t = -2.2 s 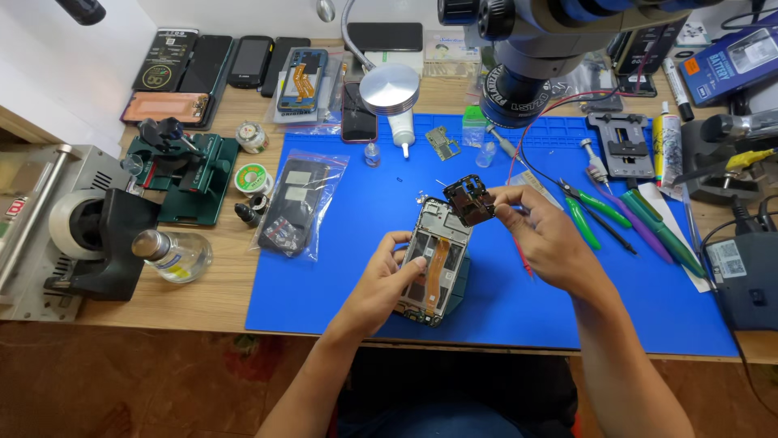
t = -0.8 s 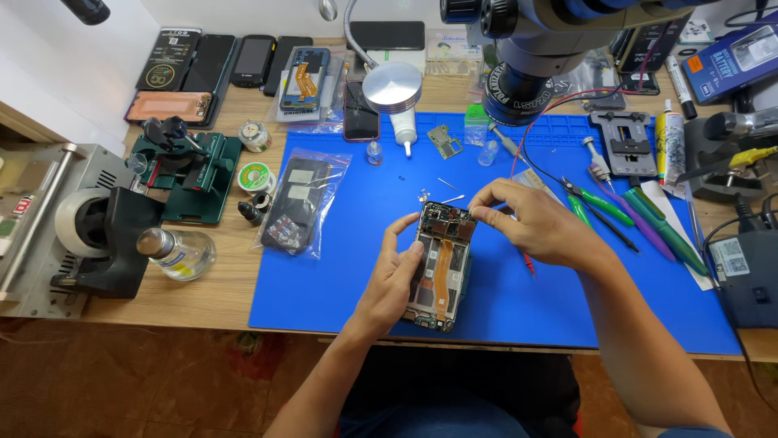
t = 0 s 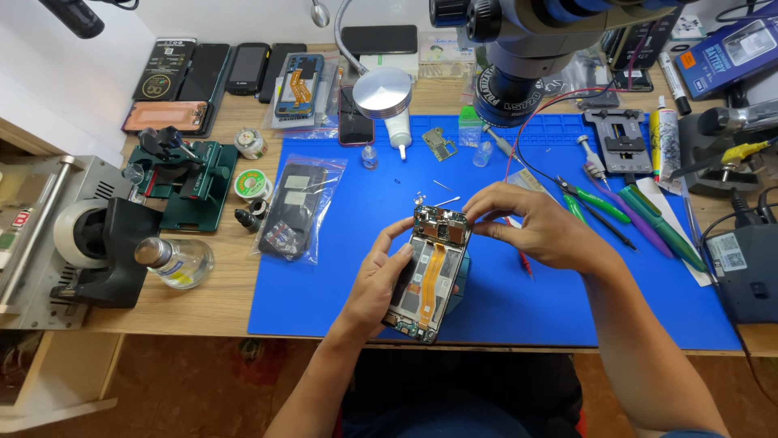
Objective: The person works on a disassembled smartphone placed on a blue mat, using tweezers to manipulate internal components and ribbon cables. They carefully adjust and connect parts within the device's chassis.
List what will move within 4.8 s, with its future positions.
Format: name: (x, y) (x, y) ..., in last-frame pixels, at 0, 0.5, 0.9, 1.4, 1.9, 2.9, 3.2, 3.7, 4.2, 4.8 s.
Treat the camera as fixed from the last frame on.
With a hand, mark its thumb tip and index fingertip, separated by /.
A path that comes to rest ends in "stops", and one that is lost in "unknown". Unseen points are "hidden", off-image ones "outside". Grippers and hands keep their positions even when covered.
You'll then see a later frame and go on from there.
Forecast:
left hand: (406, 250)/(412, 218) (406, 244)/(407, 213) (414, 250)/(417, 218) (418, 254)/(426, 221) (422, 254)/(428, 219) (427, 254)/(428, 220) (427, 255)/(430, 220) (422, 255)/(423, 227) (421, 253)/(421, 225) (417, 248)/(420, 222)
right hand: (474, 226)/(462, 224) (485, 258)/(479, 248) (497, 219)/(487, 212) (461, 245)/(461, 210) (472, 226)/(471, 221) (471, 220)/(470, 218) (473, 218)/(473, 215) (465, 227)/(467, 211) (459, 244)/(459, 208) (484, 213)/(475, 202)

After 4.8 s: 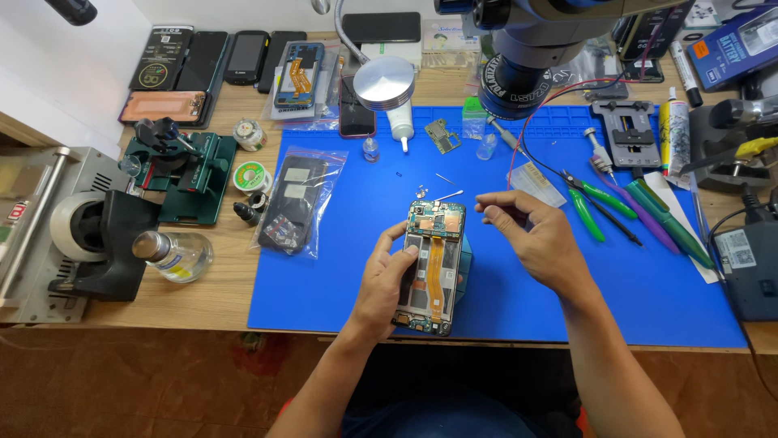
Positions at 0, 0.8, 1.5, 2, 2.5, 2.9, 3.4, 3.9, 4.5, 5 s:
open smartphone chassis with orange ribbon cable: (430, 269) (433, 265) (434, 269) (435, 265) (433, 257) (434, 257) (439, 260) (432, 253) (438, 256) (443, 263)
right hand: (487, 209)/(478, 198) (467, 221)/(464, 223) (469, 212)/(465, 219) (469, 211)/(466, 219) (463, 212)/(461, 213) (466, 213)/(465, 219) (475, 216)/(473, 221) (473, 211)/(474, 203) (475, 210)/(470, 208) (465, 220)/(467, 212)

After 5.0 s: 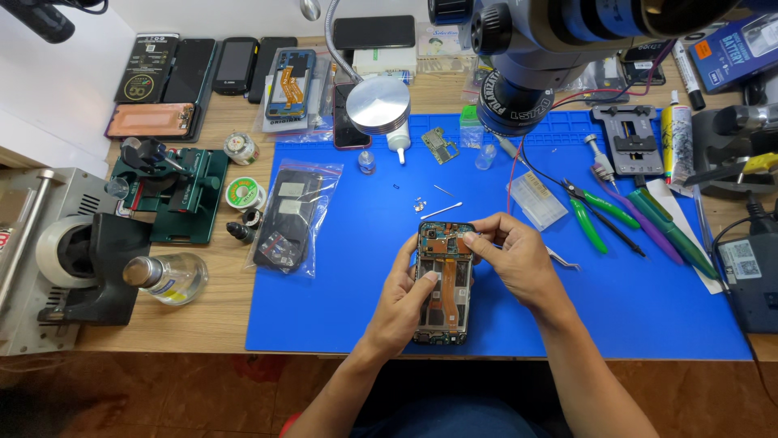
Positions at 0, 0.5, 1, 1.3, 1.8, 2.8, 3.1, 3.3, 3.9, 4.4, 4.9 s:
open smartphone chassis with orange ribbon cable: (444, 282) (440, 293) (435, 287) (432, 285) (429, 287) (423, 294) (425, 297) (424, 297) (423, 297) (417, 305) (417, 311)
phone motherboard with copper shields: (446, 241) (440, 249) (433, 245) (430, 244) (428, 245) (424, 252) (426, 252) (424, 252) (423, 251) (414, 262) (415, 268)
left hand: (430, 271)/(425, 230) (411, 256)/(432, 242) (407, 253)/(429, 235) (403, 255)/(425, 235) (403, 254)/(424, 233) (401, 254)/(423, 236) (404, 255)/(427, 238) (403, 259)/(425, 239) (396, 259)/(418, 237) (418, 262)/(423, 255) (414, 263)/(425, 262)
right hand: (465, 236)/(467, 226) (462, 243)/(461, 228) (464, 244)/(466, 233) (469, 242)/(466, 237) (450, 247)/(447, 228) (450, 267)/(436, 248) (448, 267)/(437, 250) (446, 268)/(435, 248) (443, 269)/(434, 247) (434, 275)/(423, 252) (430, 286)/(419, 254)

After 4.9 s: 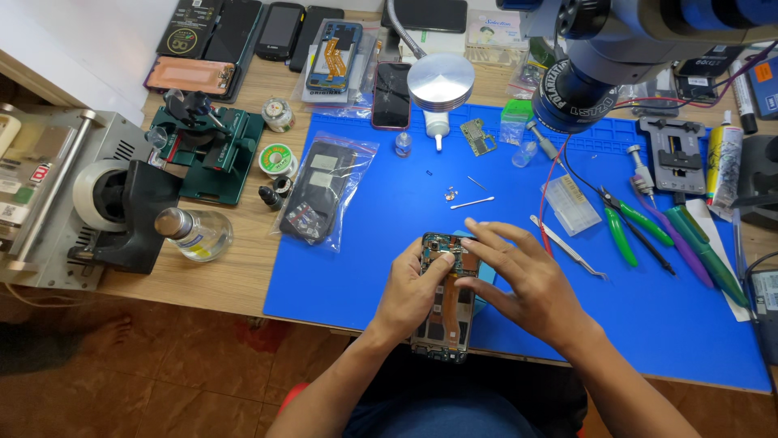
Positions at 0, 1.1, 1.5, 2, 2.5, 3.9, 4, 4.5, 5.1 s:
open smartphone chassis with orange ribbon cable: (446, 298) (447, 296) (445, 298) (446, 296) (449, 297) (469, 304) stops
left hand: (450, 250)/(459, 251) (459, 274)/(459, 249) (457, 277)/(454, 246) (455, 275)/(455, 246) (455, 265)/(460, 244) (444, 261)/(456, 240) (443, 263)/(454, 241) (428, 263)/(442, 244) (436, 265)/(450, 246)
right hand: (464, 275)/(460, 241) (473, 270)/(462, 250) (472, 274)/(463, 261) (470, 267)/(460, 257) (474, 268)/(453, 263) (490, 283)/(460, 272) (489, 283)/(460, 274) (483, 275)/(467, 244) (475, 257)/(471, 256)

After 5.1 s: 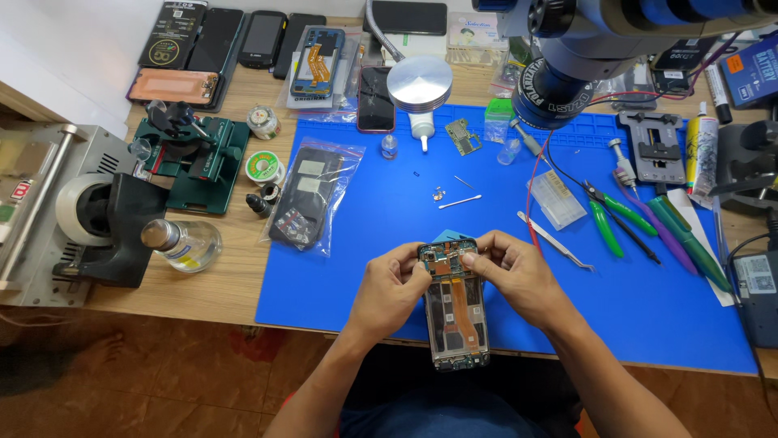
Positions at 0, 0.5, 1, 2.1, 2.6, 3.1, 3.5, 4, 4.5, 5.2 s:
open smartphone chassis with orange ribbon cable: (455, 304) (445, 300) (440, 299) (454, 283) (448, 276) (448, 275) (449, 278) (453, 283) (451, 282) (447, 278)
phone motherboard with copper shields: (449, 258) (445, 258) (440, 257) (459, 238) (450, 231) (449, 231) (454, 236) (459, 239) (456, 238) (450, 236)
left hand: (424, 264)/(438, 244) (438, 260)/(439, 243) (433, 257)/(434, 242) (457, 273)/(461, 234) (447, 267)/(448, 229) (444, 265)/(446, 228) (444, 272)/(449, 237) (450, 277)/(456, 239) (448, 275)/(453, 235) (442, 269)/(445, 228)
right hand: (463, 254)/(459, 253) (459, 255)/(455, 251) (458, 261)/(453, 245) (479, 236)/(475, 217) (530, 214)/(524, 221) (456, 270)/(471, 202) (454, 262)/(468, 197) (460, 256)/(463, 207) (455, 255)/(457, 212) (452, 250)/(454, 210)

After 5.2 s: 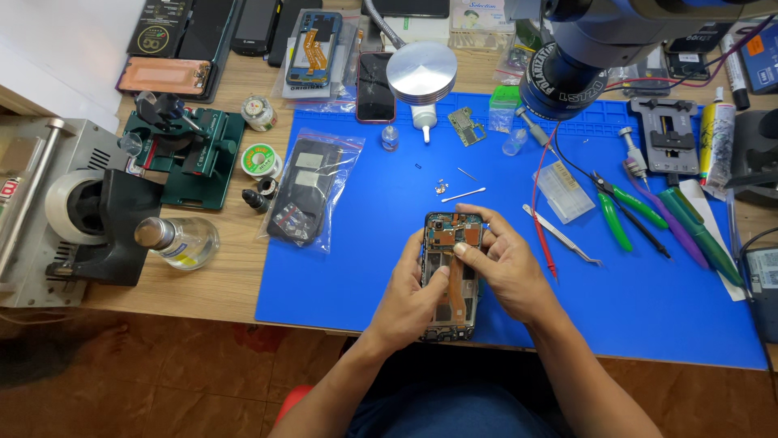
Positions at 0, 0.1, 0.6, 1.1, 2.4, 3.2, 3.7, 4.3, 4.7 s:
open smartphone chassis with orange ribbon cable: (450, 276) (449, 278) (452, 272) (447, 272) (444, 275) (449, 264) (441, 258) (435, 260) (437, 267)
phone motherboard with copper shields: (453, 232) (450, 231) (456, 229) (450, 227) (448, 226) (449, 218) (440, 213) (434, 218) (438, 223)
curved silver tweezers: (559, 235) (559, 235) (559, 235) (559, 235) (559, 235) (559, 235) (571, 222) (589, 241) (503, 247)
left hand: (445, 266)/(448, 224) (443, 264)/(444, 224) (447, 266)/(449, 228) (445, 263)/(448, 223) (440, 242)/(445, 222) (444, 239)/(449, 221) (436, 234)/(440, 218) (430, 239)/(435, 220) (431, 241)/(433, 216)
right hand: (455, 248)/(457, 205) (453, 248)/(456, 202) (456, 245)/(472, 192) (480, 239)/(488, 192) (557, 212)/(556, 195) (656, 215)/(651, 207) (582, 244)/(585, 244) (540, 249)/(542, 239) (463, 249)/(472, 239)

